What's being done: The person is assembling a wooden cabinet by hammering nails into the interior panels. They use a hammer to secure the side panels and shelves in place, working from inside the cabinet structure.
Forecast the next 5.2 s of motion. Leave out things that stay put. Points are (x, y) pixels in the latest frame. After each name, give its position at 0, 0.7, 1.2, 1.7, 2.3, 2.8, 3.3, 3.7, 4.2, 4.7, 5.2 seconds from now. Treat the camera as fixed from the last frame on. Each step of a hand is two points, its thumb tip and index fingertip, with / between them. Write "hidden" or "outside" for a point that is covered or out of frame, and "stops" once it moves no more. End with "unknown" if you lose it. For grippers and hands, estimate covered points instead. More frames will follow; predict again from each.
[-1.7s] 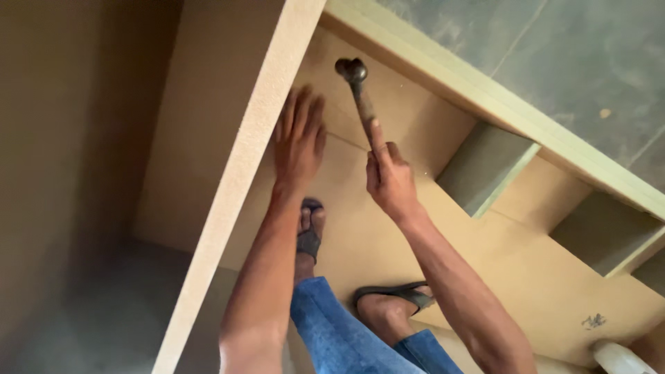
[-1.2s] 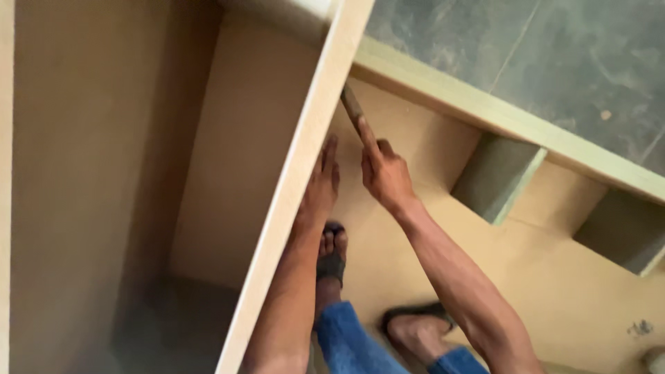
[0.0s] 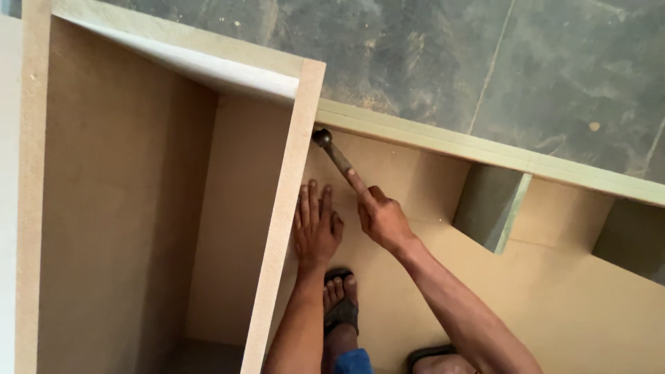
ball-peen hammer with wooden handle: (347, 172) (348, 165) (350, 173) (370, 198) (371, 203) (351, 171) (351, 169) (354, 179) (367, 183) (362, 182) (357, 180)
left hand: (334, 213)/(326, 185) (332, 216)/(322, 188) (335, 214)/(325, 193) (334, 216)/(325, 191) (338, 217)/(329, 215) (337, 216)/(327, 213) (338, 215)/(328, 207) (336, 213)/(323, 201) (334, 215)/(324, 200) (337, 221)/(327, 205) (333, 219)/(323, 201)
right hand: (362, 207)/(358, 174) (364, 204)/(360, 174) (363, 205)/(359, 175) (372, 219)/(380, 199) (372, 219)/(377, 205) (362, 204)/(357, 172) (361, 203)/(357, 171) (362, 206)/(363, 176) (364, 204)/(373, 194) (358, 198)/(367, 190) (355, 193)/(366, 189)

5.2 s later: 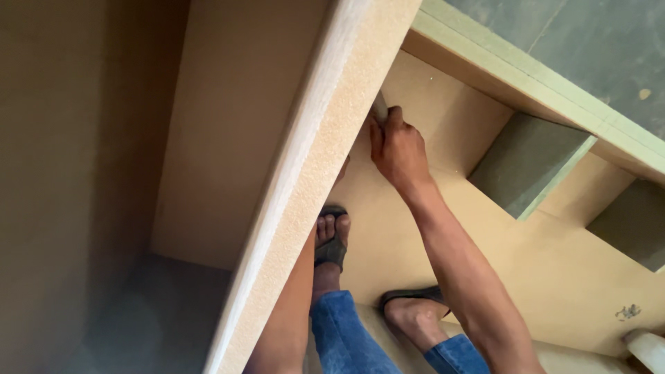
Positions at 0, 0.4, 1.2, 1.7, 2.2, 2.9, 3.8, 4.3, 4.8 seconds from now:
ball-peen hammer with wooden handle: (380, 109) (386, 114) (418, 167) (445, 187) (445, 187) (445, 187) (445, 187) (445, 187) (455, 210)
small metal nail: hidden hidden hidden hidden hidden hidden (499, 225) (446, 195) (377, 164)
small bunch of dark nails: hidden hidden hidden hidden outside (642, 306) (515, 249) (516, 238) (516, 238)
left hand: (340, 152)/(332, 128) (343, 151)/(335, 125) (346, 151)/(341, 118) (484, 283)/(491, 260) (495, 353)/(537, 314) (507, 308)/(529, 284) (445, 205)/(442, 200) (432, 190)/(430, 184) (382, 166)/(378, 165)
right hand: (375, 125)/(390, 122) (378, 127)/(392, 123) (422, 236)/(436, 223) (583, 297)/(587, 290) (653, 364)/outside (627, 292)/(624, 291) (495, 232)/(492, 226) (450, 201)/(455, 193) (451, 202)/(462, 172)

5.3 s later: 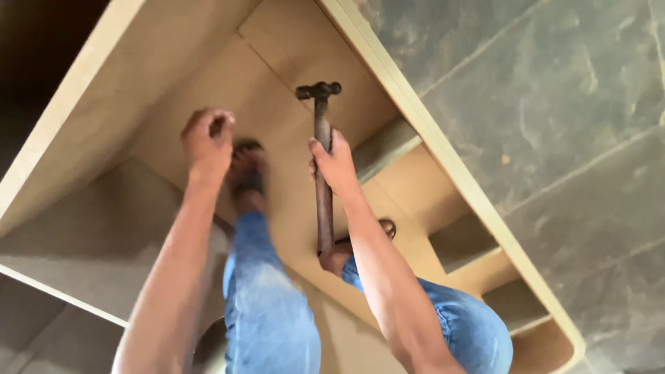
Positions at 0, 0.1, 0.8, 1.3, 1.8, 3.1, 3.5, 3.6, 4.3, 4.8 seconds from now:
ball-peen hammer with wooden handle: (323, 161) (322, 153) (310, 127) (310, 134) (321, 110) (316, 70) (303, 61) (302, 60) (313, 68) (298, 58)
small metal nail: (224, 116) (244, 130) hidden hidden (268, 44) (271, 0) (271, 2) (271, 3) hidden hidden
left hand: (231, 120)/(229, 116) (249, 132)/(247, 128) (230, 161)/(221, 157) (215, 171)/(211, 168) (264, 48)/(263, 43) (268, 7)/(268, 0) (270, 9)/(268, 2) (268, 9)/(266, 2) (272, 24)/(264, 9) (266, 90)/(262, 65)
right hand: (311, 139)/(316, 139) (313, 135)/(316, 133) (298, 124)/(300, 109) (297, 130)/(301, 124) (311, 104)/(315, 96) (308, 88)/(317, 75) (297, 81)/(308, 66) (298, 81)/(307, 68) (303, 84)/(311, 75) (294, 84)/(305, 77)

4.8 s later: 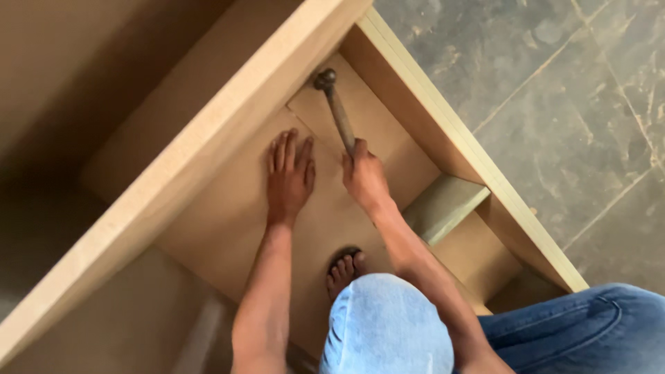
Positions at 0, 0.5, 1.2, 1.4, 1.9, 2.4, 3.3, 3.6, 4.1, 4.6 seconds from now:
ball-peen hammer with wooden handle: (346, 133) (343, 141) (342, 136) (357, 140) (342, 135) (352, 136) (345, 134) (351, 147) (343, 132) (354, 132)
right hand: (345, 157)/(355, 149) (341, 162)/(352, 150) (342, 160)/(353, 153) (347, 159)/(359, 149) (343, 162)/(354, 154) (344, 154)/(356, 143) (345, 157)/(356, 143) (343, 164)/(355, 142) (343, 155)/(351, 122) (348, 154)/(359, 122)

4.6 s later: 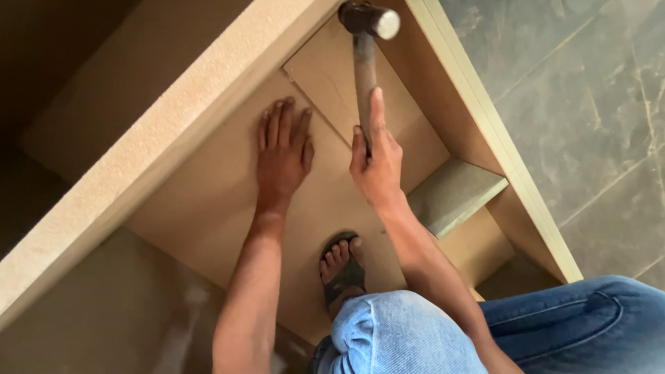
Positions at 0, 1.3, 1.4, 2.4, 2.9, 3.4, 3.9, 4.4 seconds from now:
ball-peen hammer with wooden handle: (367, 102) (347, 95) (354, 93) (349, 98) (360, 96) (389, 144) (401, 158) (449, 198)
left hand: (309, 135)/(307, 106) (310, 137)/(307, 108) (309, 136)/(307, 108) (309, 138)/(308, 110) (310, 139)/(308, 111) (308, 78)/(310, 37) (319, 96)/(324, 66) (369, 182)/(364, 170)
right hand: (356, 128)/(376, 91) (350, 126)/(362, 86) (354, 129)/(366, 90) (352, 132)/(361, 91) (359, 121)/(373, 80) (384, 175)/(397, 158) (389, 180)/(397, 175) (438, 226)/(450, 206)

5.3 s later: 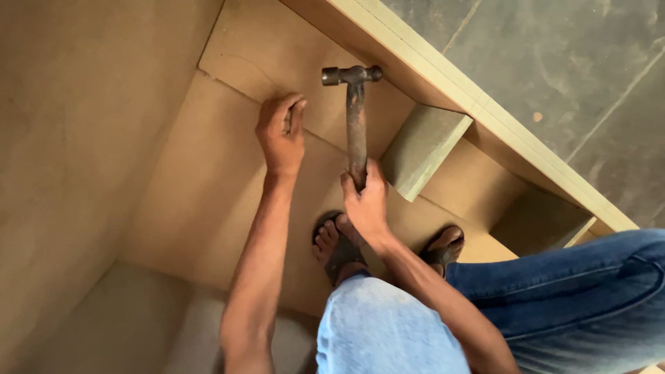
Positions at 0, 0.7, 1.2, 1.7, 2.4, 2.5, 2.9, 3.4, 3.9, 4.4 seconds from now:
ball-peen hammer with wooden handle: (356, 151) (359, 150) (354, 150) (350, 152) (360, 156) (347, 150) (349, 139) (362, 148) (343, 152) (365, 151)
small metal nail: (303, 101) (320, 85) (320, 86) hidden hidden hidden hidden hidden hidden hidden
left hand: (301, 102)/(299, 97) (316, 91)/(315, 86) (316, 90)/(314, 85) (288, 167)/(277, 141) stops

